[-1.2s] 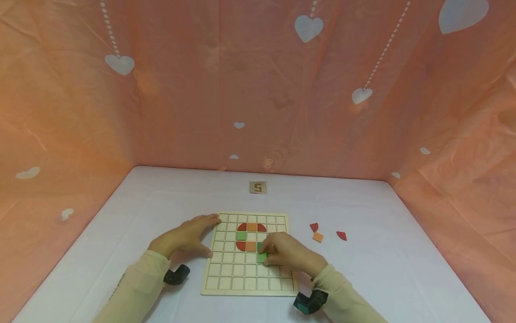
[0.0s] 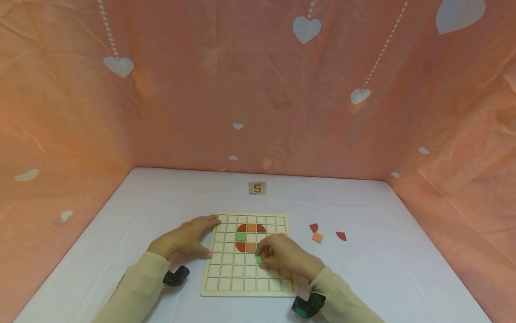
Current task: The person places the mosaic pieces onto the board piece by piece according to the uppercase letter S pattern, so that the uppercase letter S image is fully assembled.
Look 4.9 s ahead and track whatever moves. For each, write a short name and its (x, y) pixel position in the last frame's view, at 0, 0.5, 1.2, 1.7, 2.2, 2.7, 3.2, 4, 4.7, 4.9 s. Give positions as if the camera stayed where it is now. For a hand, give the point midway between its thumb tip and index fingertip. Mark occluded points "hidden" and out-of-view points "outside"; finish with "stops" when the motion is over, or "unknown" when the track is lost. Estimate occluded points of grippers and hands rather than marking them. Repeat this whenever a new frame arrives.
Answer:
red quarter-circle tile: (314, 228) (314, 228) (314, 228) (314, 228) (314, 228) (313, 228) (310, 226) (298, 230) (285, 238) (281, 242)
right hand: (255, 262) (257, 250) (288, 233) (314, 226) (312, 227) (311, 229) (306, 226) (295, 228) (281, 236) (278, 240)

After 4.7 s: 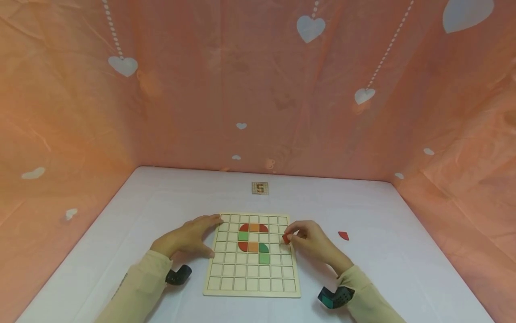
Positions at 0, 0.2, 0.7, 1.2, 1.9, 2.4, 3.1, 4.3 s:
red quarter-circle tile: (287, 239) (283, 242) (269, 256) (264, 269) stops
right hand: (283, 236) (280, 240) (266, 254) (260, 269) (261, 271) (261, 271) (260, 272) (281, 248)

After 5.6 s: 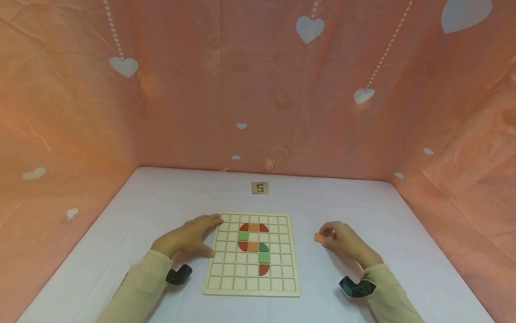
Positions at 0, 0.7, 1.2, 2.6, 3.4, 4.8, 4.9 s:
orange square tile: (319, 238) (306, 238) (294, 242) (257, 261) (253, 270) stops
right hand: (318, 240) (305, 239) (292, 245) (255, 263) (250, 271) stops

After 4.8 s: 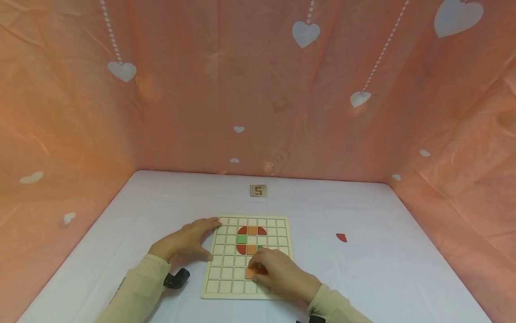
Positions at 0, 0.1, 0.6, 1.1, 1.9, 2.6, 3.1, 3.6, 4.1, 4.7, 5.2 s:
red quarter-circle tile: (342, 238) (342, 238) (342, 238) (342, 238) (342, 238) (342, 238) (341, 236) (341, 234) (334, 231) (324, 228) (313, 228)
right hand: (246, 275) (246, 275) (249, 269) (267, 248) (303, 226) (327, 226) (338, 236) (335, 237) (329, 230) (319, 227) (308, 227)

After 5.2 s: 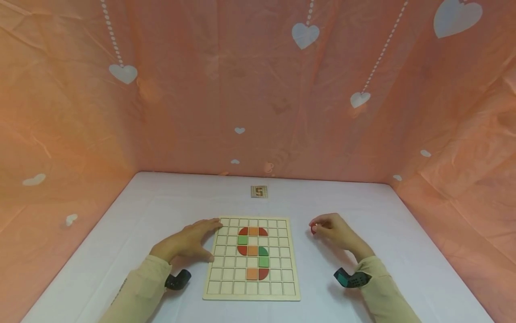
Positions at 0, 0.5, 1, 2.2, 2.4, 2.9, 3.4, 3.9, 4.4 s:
red quarter-circle tile: (314, 229) (304, 231) (294, 236) (276, 244) (269, 247) (250, 258) (239, 269) stops
right hand: (308, 228) (297, 230) (288, 233) (270, 245) (264, 248) (244, 258) (232, 272) (229, 277) (232, 274)

